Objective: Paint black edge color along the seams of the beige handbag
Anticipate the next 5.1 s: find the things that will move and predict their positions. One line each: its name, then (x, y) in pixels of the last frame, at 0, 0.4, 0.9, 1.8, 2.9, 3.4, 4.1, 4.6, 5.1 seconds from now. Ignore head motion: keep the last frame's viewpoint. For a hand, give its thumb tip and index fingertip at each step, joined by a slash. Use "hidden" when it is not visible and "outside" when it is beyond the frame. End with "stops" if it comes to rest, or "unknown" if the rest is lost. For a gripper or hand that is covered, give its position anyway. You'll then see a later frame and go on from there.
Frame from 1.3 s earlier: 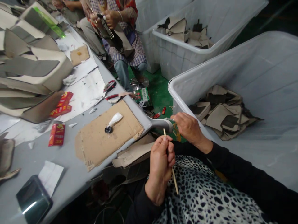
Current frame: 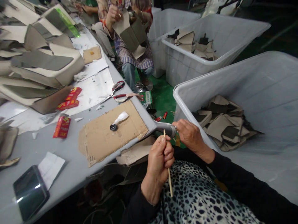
thin wooden stick: (168, 163) (170, 165) (174, 174) (162, 174) (121, 179) (140, 170) (155, 117) (131, 118) (128, 126)
beige handbag: (134, 158) (134, 158) (134, 158) (134, 158) (134, 158) (134, 158) (134, 158) (136, 163) (126, 184)
small blade with white-wrapped handle: (174, 126) (171, 132) (177, 120) (174, 112) (125, 112) stops
left hand: (167, 136)/(170, 141) (170, 139)/(169, 147) (170, 139)/(172, 147) (156, 143)/(159, 150) (99, 166)/(112, 162) (115, 161)/(130, 147) (130, 178)/(122, 169) (142, 171)/(139, 169) (96, 197)/(105, 186)
right hand: (177, 126)/(173, 127) (173, 128)/(169, 128) (176, 125)/(173, 126) (174, 114)/(172, 110) (138, 137)/(116, 137) (139, 171)/(121, 169) (138, 119)/(138, 118) (117, 126)/(118, 126) (119, 131)/(115, 131)

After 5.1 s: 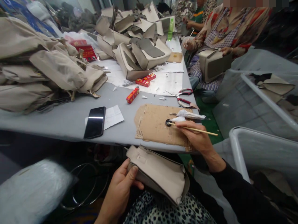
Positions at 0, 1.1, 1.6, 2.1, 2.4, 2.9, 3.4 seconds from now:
thin wooden stick: (193, 129) (191, 132) (192, 132) (199, 135) (178, 157) (173, 159) (172, 160)
beige handbag: (158, 174) (165, 205) (150, 189) (156, 194) (154, 203) (156, 206) (155, 206)
left hand: (140, 163)/(142, 160) (130, 185)/(130, 195) (132, 173)/(132, 181) (134, 168)/(129, 177) (135, 167)/(131, 174) (136, 168)/(136, 173) (136, 166)/(135, 173)
right hand: (180, 127)/(177, 125) (180, 131)/(176, 126) (181, 129)/(174, 126) (185, 133)/(183, 130) (161, 162)/(158, 162) (157, 164)/(154, 163) (158, 164)/(153, 163)

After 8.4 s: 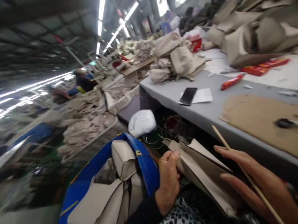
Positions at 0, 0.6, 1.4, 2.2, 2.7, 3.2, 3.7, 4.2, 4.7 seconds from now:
thin wooden stick: (247, 175) (260, 185) (267, 184) (273, 185) outside outside outside outside outside
beige handbag: (207, 174) (213, 169) (218, 169) (222, 166) (225, 161) (223, 150) (247, 154) (246, 155) (244, 154)
left hand: (181, 153)/(179, 164) (185, 147)/(182, 158) (188, 151)/(184, 161) (199, 142)/(189, 151) (199, 134)/(191, 140) (221, 134)/(210, 135) (236, 126)/(227, 135) (238, 125)/(229, 133) (239, 125)/(230, 133)
right hand: (227, 175)/(221, 156) (233, 174)/(229, 159) (239, 169)/(231, 163) (245, 174)/(241, 166) (284, 161)/(270, 149) outside outside outside (285, 134)/(279, 136)

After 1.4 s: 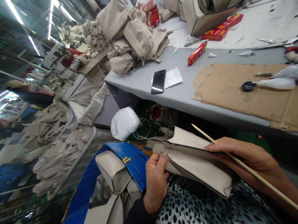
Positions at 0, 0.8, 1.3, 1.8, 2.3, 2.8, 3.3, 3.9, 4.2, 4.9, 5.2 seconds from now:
thin wooden stick: (243, 165) (247, 160) (289, 143) outside outside outside (285, 99) (284, 97) (284, 99) (265, 114) (257, 116)
beige handbag: (198, 162) (200, 157) (203, 149) (199, 136) (220, 133) (219, 134) (218, 134) (218, 134) (218, 135) (212, 136) (210, 138)
left hand: (166, 152)/(165, 161) (173, 139)/(168, 149) (173, 128)/(168, 136) (194, 119)/(185, 122) (206, 107)/(199, 116) (207, 104)/(201, 113) (208, 104)/(202, 113) (208, 104)/(203, 113) (208, 104)/(202, 113) (204, 105)/(199, 113) (202, 106)/(197, 114)
right hand: (216, 154)/(208, 152) (222, 156)/(218, 149) (252, 134)/(239, 125) (296, 91)/(288, 87) (279, 90)/(270, 85) (284, 85)/(280, 82) (247, 101)/(243, 103) (247, 100)/(242, 103) (247, 103)/(243, 104) (234, 112)/(230, 111) (231, 115)/(228, 112)

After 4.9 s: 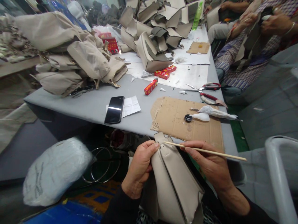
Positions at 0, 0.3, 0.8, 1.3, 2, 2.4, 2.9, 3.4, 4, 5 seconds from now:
thin wooden stick: (205, 151) (201, 152) (200, 153) (200, 152) (200, 152) (198, 152) (206, 146) (172, 123) stops
beige handbag: (173, 182) (172, 185) (172, 187) (172, 187) (171, 186) (167, 191) (162, 188) (157, 189) (159, 216) (169, 221)
left hand: (162, 143)/(159, 150) (160, 144)/(157, 151) (159, 146)/(157, 152) (160, 145)/(157, 152) (158, 145)/(155, 152) (154, 147)/(152, 154) (148, 147)/(148, 153) (141, 149)/(140, 155) (149, 169)/(147, 174) (160, 171)/(155, 177)
right hand: (186, 148)/(183, 146) (184, 150)/(182, 147) (183, 150)/(182, 148) (184, 149)/(183, 149) (184, 147)/(184, 152) (183, 148)/(182, 154) (184, 140)/(180, 135) (173, 121)/(166, 118) (160, 161)/(153, 158) (166, 167)/(169, 172)

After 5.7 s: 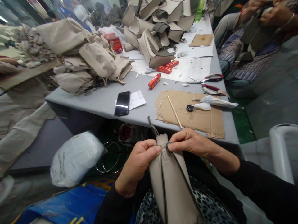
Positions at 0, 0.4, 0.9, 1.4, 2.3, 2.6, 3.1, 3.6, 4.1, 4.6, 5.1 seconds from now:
beige handbag: (172, 184) (172, 184) (169, 189) (169, 189) (170, 191) (173, 190) (175, 189) (176, 189) (177, 189) (177, 191) (179, 190)
left hand: (163, 148)/(159, 156) (163, 149)/(159, 156) (162, 153)/(160, 157) (161, 153)/(158, 159) (155, 153)/(155, 157) (157, 151)/(156, 152) (157, 151)/(155, 158) (157, 152)/(156, 156) (156, 153)/(156, 155) (157, 155)/(153, 164) (160, 153)/(159, 162)
right hand: (168, 149)/(171, 152) (168, 153)/(175, 152) (164, 158)/(173, 155) (164, 152)/(172, 157) (161, 151)/(164, 157) (163, 150)/(168, 154) (163, 150)/(169, 154) (164, 150)/(165, 146) (163, 150)/(163, 147) (163, 152)/(164, 148) (166, 152)/(167, 146)

